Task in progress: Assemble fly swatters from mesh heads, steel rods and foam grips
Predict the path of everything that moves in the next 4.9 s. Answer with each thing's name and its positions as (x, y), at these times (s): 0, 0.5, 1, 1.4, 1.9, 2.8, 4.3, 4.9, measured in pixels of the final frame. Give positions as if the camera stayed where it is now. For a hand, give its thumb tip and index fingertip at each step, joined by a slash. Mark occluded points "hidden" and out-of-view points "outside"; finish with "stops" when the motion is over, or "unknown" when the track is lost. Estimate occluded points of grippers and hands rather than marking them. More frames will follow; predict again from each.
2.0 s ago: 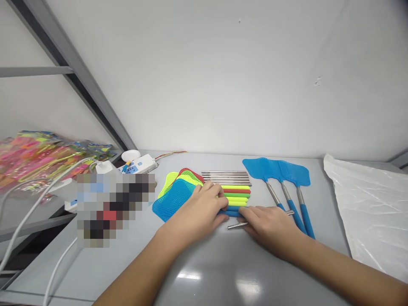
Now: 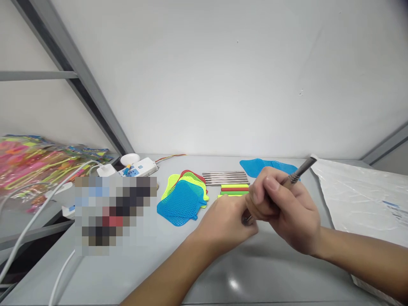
telescopic steel rod: (279, 190) (296, 183) (281, 171) (276, 187) (377, 209) outside (151, 229) (181, 235)
blue foam grip: (255, 217) (251, 210) (251, 210) (257, 212) (282, 241) outside (153, 300) hidden
blue mesh swatter head: (180, 203) (180, 203) (180, 203) (180, 203) (180, 203) (180, 203) (177, 207) (230, 191)
left hand: (248, 220)/(249, 223) (268, 215)/(262, 210) (260, 212)/(259, 213) (266, 217)/(270, 212) (224, 182)/(276, 202) (185, 226)/(248, 262) (154, 237)/(163, 247) (183, 247)/(191, 261)
right hand: (267, 178)/(264, 204) (277, 175)/(274, 198) (269, 162)/(265, 180) (258, 185)/(253, 194) (386, 163)/(380, 206) (300, 278)/(298, 286) (182, 229)/(170, 221) (237, 181)/(222, 179)

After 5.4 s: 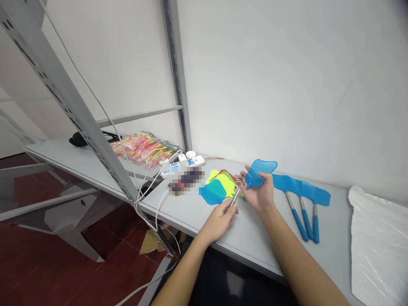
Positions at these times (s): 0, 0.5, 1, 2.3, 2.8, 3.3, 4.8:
telescopic steel rod: (235, 198) (235, 204) (234, 202) (231, 207) (232, 207) (235, 207) (312, 259)
blue foam grip: hidden hidden hidden (213, 246) (219, 249) (214, 257) hidden
blue mesh swatter head: (260, 173) (247, 177) (250, 176) (244, 178) (244, 177) (250, 177) (379, 229)
left hand: (238, 203)/(239, 213) (238, 209)/(240, 219) (236, 208)/(239, 217) (229, 213)/(237, 226) (233, 213)/(238, 227) (234, 212)/(236, 229) (290, 274)/(274, 302)
right hand: (260, 171)/(249, 166) (246, 182)/(231, 174) (249, 181)/(237, 167) (244, 192)/(230, 172) (242, 191)/(230, 171) (242, 188)/(229, 188) (358, 231)/(330, 227)

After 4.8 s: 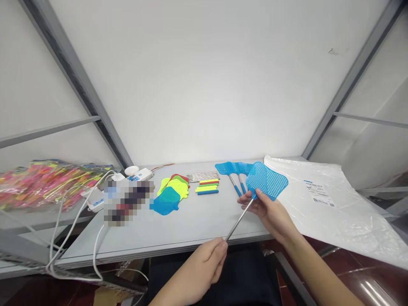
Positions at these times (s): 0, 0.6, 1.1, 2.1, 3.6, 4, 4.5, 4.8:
telescopic steel rod: (239, 220) (251, 217) (262, 206) (306, 213) (275, 213) (269, 213) (231, 213) (225, 216)
blue foam grip: hidden hidden hidden hidden (160, 234) (169, 236) (152, 233) (164, 232)
blue mesh swatter head: (266, 182) (309, 170) (331, 155) outside (400, 196) (398, 187) (315, 192) (290, 198)
left hand: (227, 239)/(222, 267) (215, 252)/(207, 269) (209, 252)/(205, 263) (202, 265)/(190, 284) (176, 229)/(173, 237) (186, 228)/(183, 239) (172, 226)/(170, 236) (183, 223)/(179, 235)
right hand: (257, 188)/(247, 193) (279, 186)/(271, 193) (273, 195)/(262, 203) (308, 190)/(304, 213) (288, 190)/(276, 194) (257, 202)/(233, 201) (287, 190)/(276, 192) (264, 198)/(251, 199)

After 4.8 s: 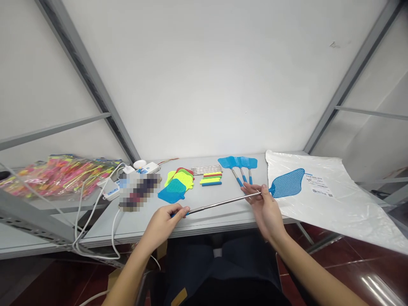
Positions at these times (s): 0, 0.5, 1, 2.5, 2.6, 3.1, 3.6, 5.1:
telescopic steel rod: (228, 201) (222, 197) (228, 198) (238, 161) (239, 166) (239, 171) stops
blue foam grip: (173, 215) (179, 222) (183, 218) (245, 180) (246, 183) (247, 186) (246, 184) hidden
blue mesh swatter head: (287, 184) (271, 169) (279, 175) (229, 144) (231, 154) (232, 161) stops
blue foam grip: (212, 184) (212, 184) (212, 184) (212, 184) (212, 184) (212, 184) (212, 184) (214, 193)
left hand: (190, 207)/(186, 219) (191, 210)/(190, 222) (197, 209)/(195, 221) (242, 167)/(242, 168) (239, 171)/(240, 172) (220, 182)/(222, 183) (213, 179)/(215, 182) (211, 194)/(210, 185)
right hand: (264, 185)/(251, 186) (273, 178)/(258, 178) (274, 176)/(273, 173) (243, 177)/(241, 177) (245, 178)/(245, 175) (243, 181)/(245, 181) (246, 184)/(245, 182) (219, 157)/(220, 155)

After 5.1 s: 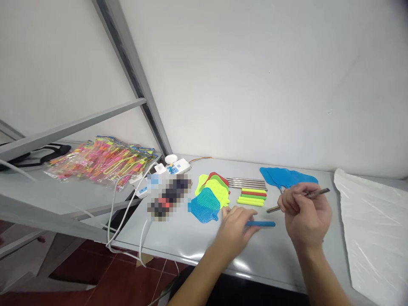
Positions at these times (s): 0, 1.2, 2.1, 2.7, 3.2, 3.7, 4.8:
telescopic steel rod: (298, 201) outside outside (303, 253) (289, 239) (289, 234) (232, 203)
blue foam grip: (260, 224) (258, 237) (262, 242) (254, 232) (254, 231) (255, 229) (226, 237)
blue mesh swatter head: (205, 206) (205, 206) (205, 206) (205, 206) (205, 206) (205, 206) (239, 239)
left hand: (258, 229)/(258, 217) (267, 244)/(267, 251) (275, 255)/(265, 256) (264, 238)/(262, 246) (261, 237)/(264, 241) (264, 237)/(268, 239) (233, 210)/(233, 224)
right hand: (293, 193)/(299, 193) outside (340, 296)/(332, 301) (304, 234)/(292, 258) (288, 222)/(278, 242) (290, 218)/(278, 237) (239, 248)/(241, 225)

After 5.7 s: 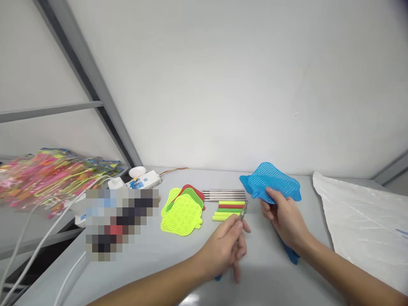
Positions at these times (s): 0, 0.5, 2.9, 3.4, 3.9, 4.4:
telescopic steel rod: (242, 214) (249, 220) (269, 217) (271, 209) (285, 197) (291, 197)
blue foam grip: (225, 262) hidden (209, 270) (213, 268) hidden hidden
blue mesh swatter head: (272, 183) (273, 189) (317, 178) (316, 170) (345, 146) (362, 139)
left hand: (244, 222)/(249, 232) (248, 227)/(252, 242) (251, 238)/(239, 255) (250, 232)/(240, 252) (248, 231)/(237, 248) (252, 234)/(241, 253)
right hand: (266, 186)/(271, 204) (267, 194)/(276, 207) (285, 187)/(293, 207) (251, 216)/(262, 236) (291, 177)/(300, 198) (251, 219)/(263, 237)

